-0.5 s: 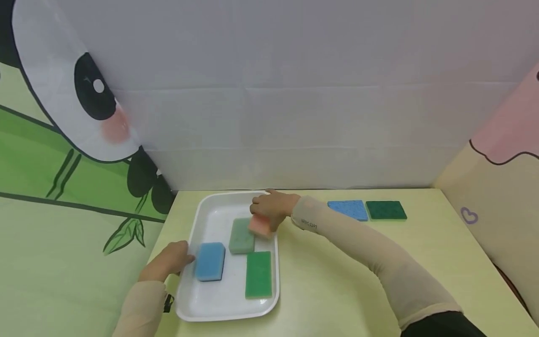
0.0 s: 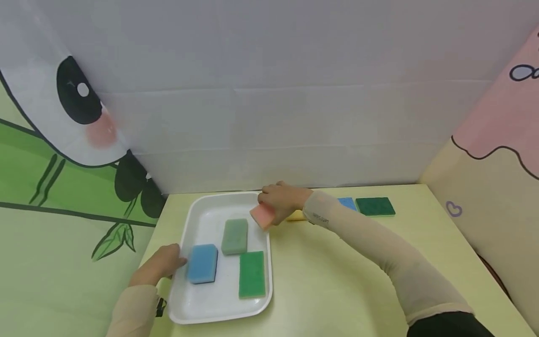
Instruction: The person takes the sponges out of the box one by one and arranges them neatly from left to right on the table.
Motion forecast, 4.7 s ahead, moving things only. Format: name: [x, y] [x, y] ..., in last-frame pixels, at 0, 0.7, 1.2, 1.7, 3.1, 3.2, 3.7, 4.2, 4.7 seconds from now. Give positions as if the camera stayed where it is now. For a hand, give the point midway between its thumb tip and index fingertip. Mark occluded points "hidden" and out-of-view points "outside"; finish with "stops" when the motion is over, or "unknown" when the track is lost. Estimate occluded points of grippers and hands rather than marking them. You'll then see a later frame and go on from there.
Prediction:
pink-orange sponge: [264, 215] [295, 210] [302, 218] [303, 226] [305, 232] stops
right hand: [259, 215] [286, 210] [292, 216] [291, 224] [292, 230] [292, 230] [292, 228] [289, 220] [279, 221]

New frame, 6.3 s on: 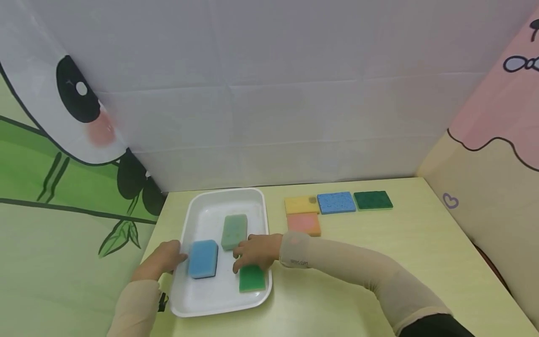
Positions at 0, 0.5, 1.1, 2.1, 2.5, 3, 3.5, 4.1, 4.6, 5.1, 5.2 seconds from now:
bright green sponge: [252, 272] [251, 273] [246, 275] [243, 258] [257, 244] [286, 225] [313, 216] [335, 216] [338, 220] stops
right hand: [240, 268] [240, 272] [238, 275] [239, 253] [254, 240] [281, 224] [307, 214] [327, 213] [331, 217] stops

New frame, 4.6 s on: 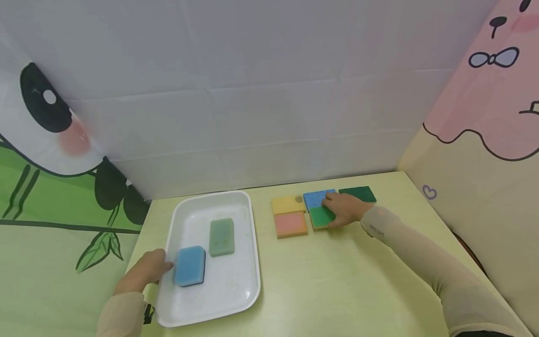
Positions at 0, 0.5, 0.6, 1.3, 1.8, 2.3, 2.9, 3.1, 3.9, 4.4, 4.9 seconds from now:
bright green sponge: [324, 217] [325, 220] [325, 220] [325, 220] [324, 229] stops
pale green sponge: [221, 237] [221, 237] [221, 237] [221, 237] [221, 237] [221, 237] [221, 237] [221, 237] [221, 237] [216, 248] [215, 249]
left hand: [162, 263] [162, 263] [162, 263] [163, 263] [162, 263] [163, 261] [162, 262] [160, 263] [157, 265] [151, 269] [152, 268]
right hand: [317, 216] [316, 219] [316, 219] [316, 219] [317, 214] [298, 213] [253, 222] [242, 226] [209, 240] [204, 246] [201, 245]

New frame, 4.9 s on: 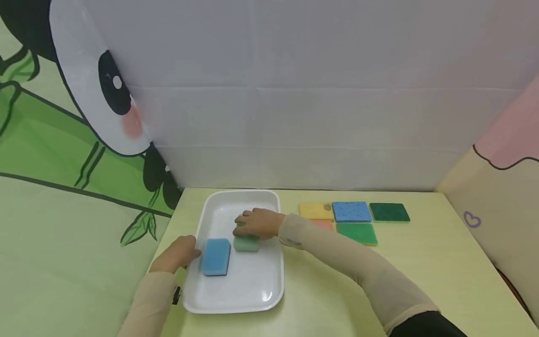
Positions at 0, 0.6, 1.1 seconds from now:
pale green sponge: [247, 239] [250, 234] [262, 228]
right hand: [236, 233] [242, 229] [257, 226]

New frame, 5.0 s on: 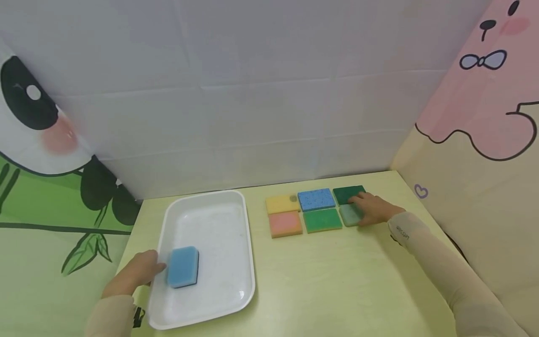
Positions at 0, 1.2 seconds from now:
pale green sponge: [355, 214] [368, 210]
right hand: [344, 213] [275, 216]

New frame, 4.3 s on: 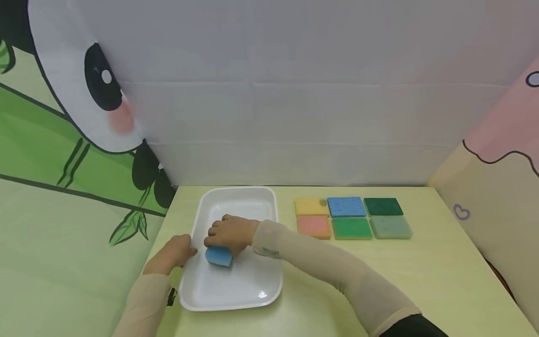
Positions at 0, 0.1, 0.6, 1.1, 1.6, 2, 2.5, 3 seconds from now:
light blue sponge with dark underside: [220, 253] [221, 251] [235, 241] [261, 229] [291, 227] [306, 231] [314, 242] [315, 249]
right hand: [212, 249] [214, 247] [230, 238] [256, 226] [285, 226] [297, 230] [307, 240] [307, 246]

